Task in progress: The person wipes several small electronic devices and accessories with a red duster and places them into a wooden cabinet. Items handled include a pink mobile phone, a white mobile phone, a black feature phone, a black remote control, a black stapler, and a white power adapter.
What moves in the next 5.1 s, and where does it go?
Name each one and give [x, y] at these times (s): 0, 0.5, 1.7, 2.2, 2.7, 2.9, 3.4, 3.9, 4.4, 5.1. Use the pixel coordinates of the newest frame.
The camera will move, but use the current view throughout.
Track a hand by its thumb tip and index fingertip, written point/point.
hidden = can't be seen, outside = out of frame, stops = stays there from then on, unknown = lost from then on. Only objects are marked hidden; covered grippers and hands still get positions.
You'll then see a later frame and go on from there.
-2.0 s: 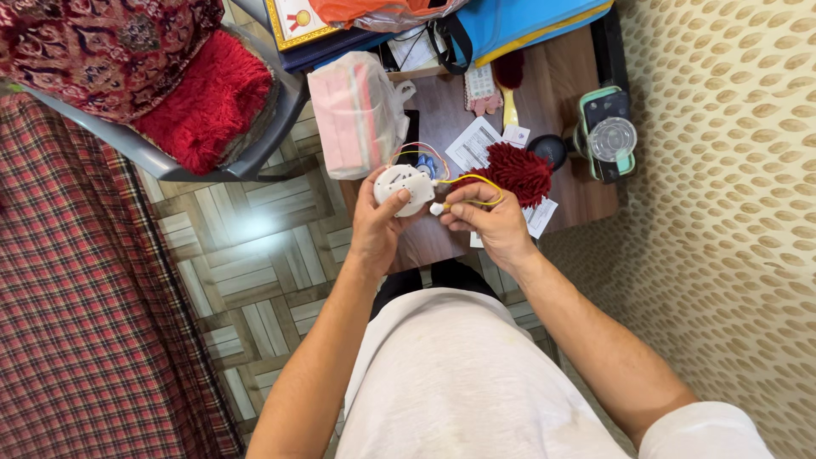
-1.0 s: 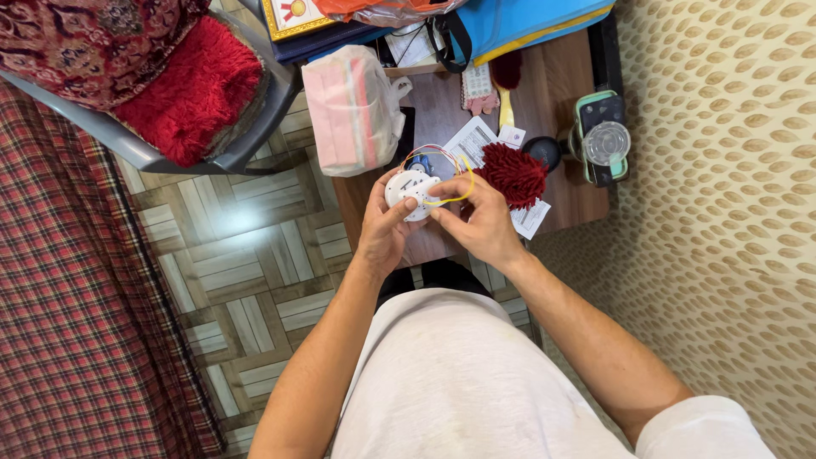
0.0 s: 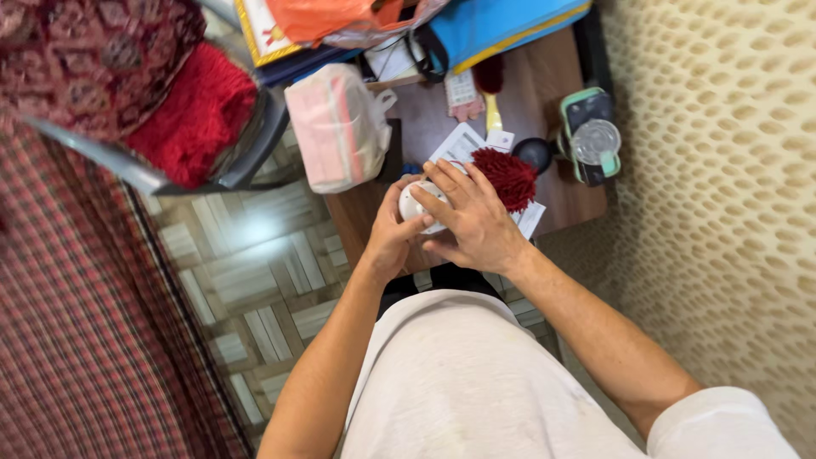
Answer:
white round device with wires: [421, 205] [452, 228] outside outside outside outside outside outside outside outside
left hand: [431, 218]/[420, 178] [451, 237]/[457, 201] outside outside outside outside outside outside outside outside
right hand: [431, 241]/[416, 187] [466, 246]/[513, 188] outside outside outside outside outside outside outside outside

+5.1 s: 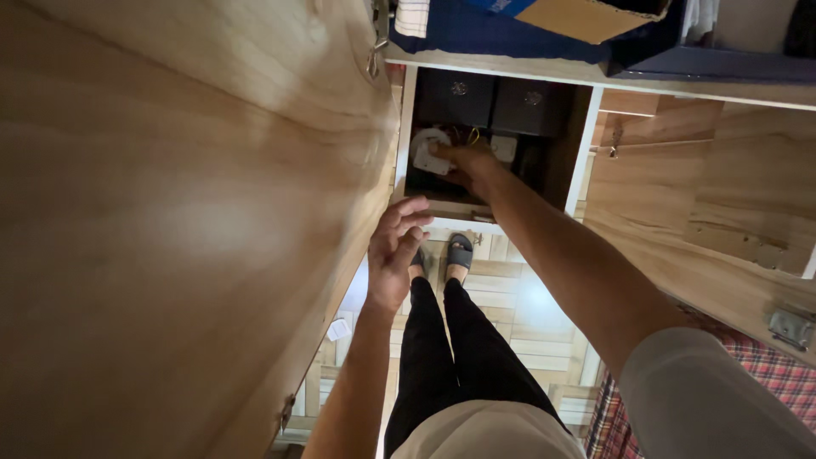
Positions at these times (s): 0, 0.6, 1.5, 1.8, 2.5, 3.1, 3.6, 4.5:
left hand: [420, 231]/[421, 202] [416, 232]/[417, 205] [463, 260]/[449, 206] [456, 343]/[425, 290] outside outside outside outside
right hand: [431, 148]/[436, 146] [438, 159]/[446, 152] [503, 191]/[510, 153] [507, 310]/[505, 277] outside outside outside outside

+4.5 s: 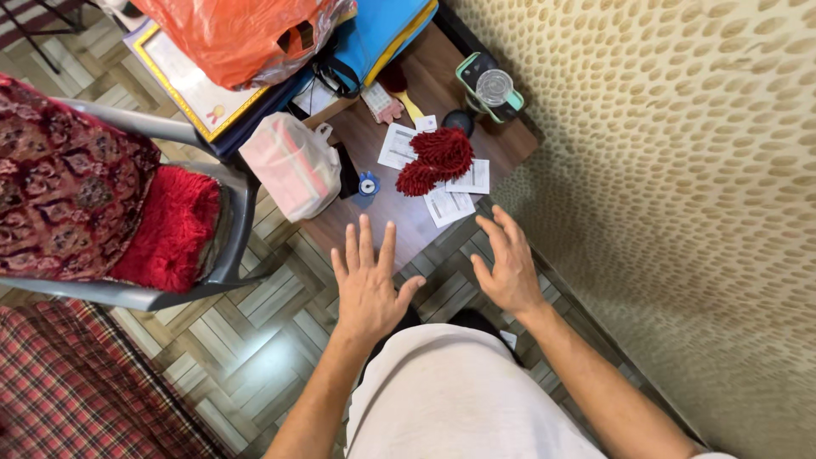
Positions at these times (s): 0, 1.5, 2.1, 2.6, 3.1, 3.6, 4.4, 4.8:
red fluffy duster: [435, 159] [435, 159] [435, 159] [418, 163] [411, 137] [378, 127] [376, 123] [399, 147]
black round case: [458, 124] [452, 123] [431, 121] [380, 210] [380, 187] [390, 164] [390, 165] [377, 165]
left hand: [423, 279]/[388, 223] [419, 193]/[373, 165] [403, 173]/[370, 161] [355, 195]/[370, 179] [357, 174]/[362, 160] [374, 146]/[373, 134] [381, 146]/[380, 135] [357, 157]/[352, 140]
right hand: [474, 258]/[482, 219] [463, 128]/[449, 104] [444, 130]/[421, 94] [430, 171]/[414, 138] [433, 135]/[413, 119] [389, 123]/[387, 111] [388, 120]/[389, 113] [397, 124]/[392, 135]

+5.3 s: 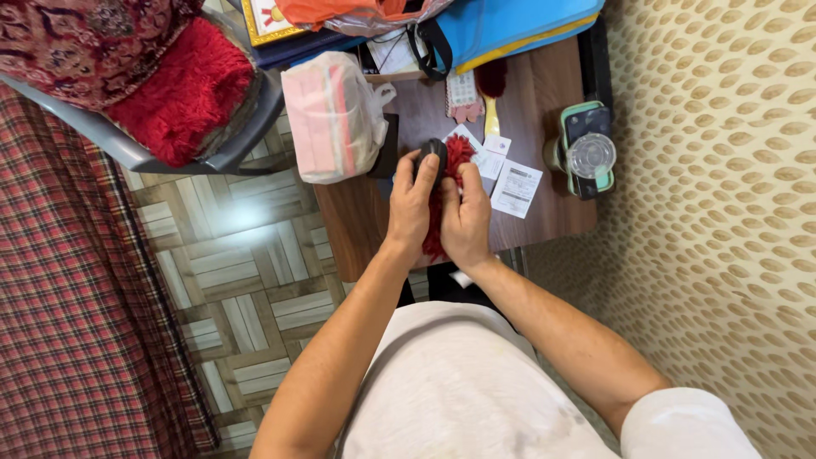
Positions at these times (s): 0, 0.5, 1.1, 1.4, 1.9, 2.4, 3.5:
red fluffy duster: [449, 179] [457, 152] [477, 185] [482, 178] [482, 178] [482, 178] [423, 189]
black round case: [431, 163] [402, 172] [427, 183] [438, 189] [434, 199] [431, 199] hidden
clear plastic round container: [592, 156] [592, 156] [592, 156] [589, 153] [529, 182] [439, 211] hidden
left hand: [432, 159]/[429, 150] [396, 163]/[389, 158] [416, 180]/[417, 170] [429, 182]/[428, 176] [430, 191]/[427, 181] [443, 205]/[430, 181] [399, 179]/[404, 167]
right hand: [448, 179]/[448, 176] [473, 142]/[477, 141] [496, 188]/[504, 166] [564, 169]/[615, 132] [506, 196]/[548, 155] [433, 251]/[454, 184] [432, 172]/[435, 156]

